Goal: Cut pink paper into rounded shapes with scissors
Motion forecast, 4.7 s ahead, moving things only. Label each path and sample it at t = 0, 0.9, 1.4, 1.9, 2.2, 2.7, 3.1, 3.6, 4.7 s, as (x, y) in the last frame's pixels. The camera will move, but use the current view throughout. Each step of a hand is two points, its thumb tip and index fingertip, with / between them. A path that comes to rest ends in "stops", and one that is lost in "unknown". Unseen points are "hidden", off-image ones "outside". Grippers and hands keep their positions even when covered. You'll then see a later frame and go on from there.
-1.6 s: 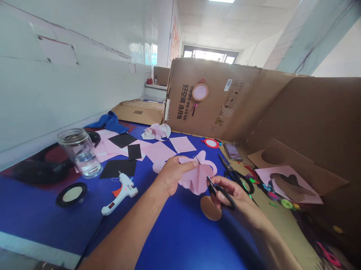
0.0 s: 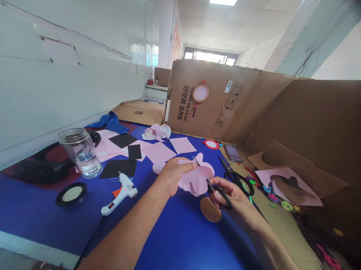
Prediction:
right hand: (213, 193)/(206, 186) (212, 193)/(206, 186) (211, 192)/(205, 185) (212, 192)/(206, 184) (212, 191)/(206, 185) (215, 194)/(207, 187) (213, 193)/(206, 188) (211, 191)/(204, 187) (209, 192)/(205, 194)

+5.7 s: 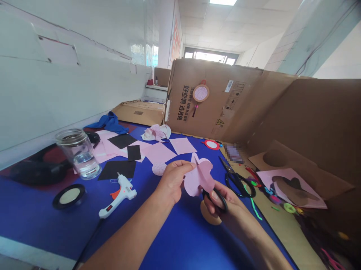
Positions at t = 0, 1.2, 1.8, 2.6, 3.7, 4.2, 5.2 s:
right hand: (210, 193)/(203, 194) (206, 191)/(200, 192) (206, 193)/(200, 194) (205, 194)/(197, 189) (204, 194)/(196, 193) stops

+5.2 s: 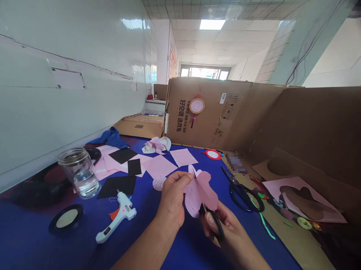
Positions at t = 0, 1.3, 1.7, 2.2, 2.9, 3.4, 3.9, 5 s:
right hand: (205, 213)/(197, 209) (203, 211)/(201, 219) (204, 212)/(201, 220) (203, 211)/(201, 218) (205, 211)/(202, 220) (203, 212)/(202, 219) (202, 212)/(202, 218) (202, 214)/(199, 213)

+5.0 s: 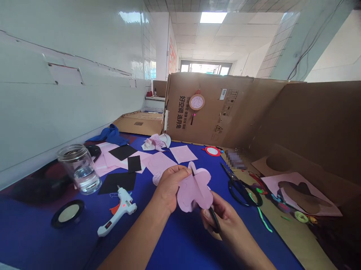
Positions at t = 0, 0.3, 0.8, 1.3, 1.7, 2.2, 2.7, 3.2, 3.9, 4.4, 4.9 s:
left hand: (194, 171)/(189, 174) (194, 171)/(188, 174) (193, 171)/(187, 174) (193, 172)/(188, 175) (195, 170)/(189, 174) (196, 172)/(191, 175) (196, 172)/(191, 175) (196, 173)/(189, 175) (185, 165)/(179, 166) (190, 170)/(185, 170) (204, 189)/(204, 183)
right hand: (200, 208)/(198, 207) (199, 208)/(196, 205) (200, 208)/(198, 207) (200, 208)/(197, 209) (203, 210)/(197, 209) (204, 209)/(199, 207) (203, 207)/(199, 207) (200, 209)/(196, 208) (231, 196)/(225, 186) (223, 204)/(216, 193) (226, 188)/(226, 175)

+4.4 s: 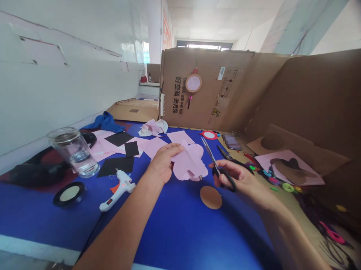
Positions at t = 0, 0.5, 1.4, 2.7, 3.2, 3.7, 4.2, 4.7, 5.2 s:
left hand: (186, 149)/(181, 149) (199, 166)/(199, 161) (212, 175)/(208, 167) (204, 165)/(201, 161) (189, 153)/(189, 149) (181, 147)/(180, 143) (192, 154)/(189, 149) (192, 152)/(187, 150) (192, 153)/(186, 155)
right hand: (217, 176)/(210, 169) (220, 163)/(220, 153) (221, 162)/(224, 152) (226, 158)/(230, 149) (225, 163)/(218, 158) (205, 177)/(201, 171) (206, 176)/(202, 171) (208, 175)/(203, 171) (204, 182)/(200, 176)

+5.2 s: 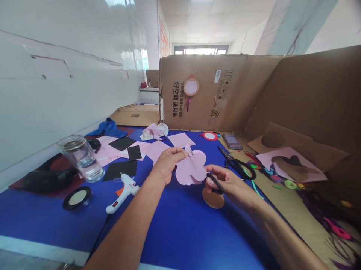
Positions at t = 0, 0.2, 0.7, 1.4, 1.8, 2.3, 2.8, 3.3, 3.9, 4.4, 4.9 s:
left hand: (192, 154)/(186, 156) (192, 152)/(186, 155) (186, 149)/(181, 149) (194, 152)/(188, 155) (196, 153)/(190, 155) (196, 153)/(192, 153) (187, 149)/(184, 148) (178, 145)/(175, 145) (189, 150)/(185, 151) (196, 153)/(192, 154) (198, 156)/(194, 157)
right hand: (205, 181)/(201, 176) (205, 180)/(200, 176) (205, 179)/(202, 177) (209, 178)/(206, 181) (210, 176)/(205, 177) (213, 172)/(208, 172) (209, 171)/(206, 169) (211, 180)/(207, 174) (222, 158)/(215, 152) (223, 156)/(218, 149) (222, 161)/(214, 152)

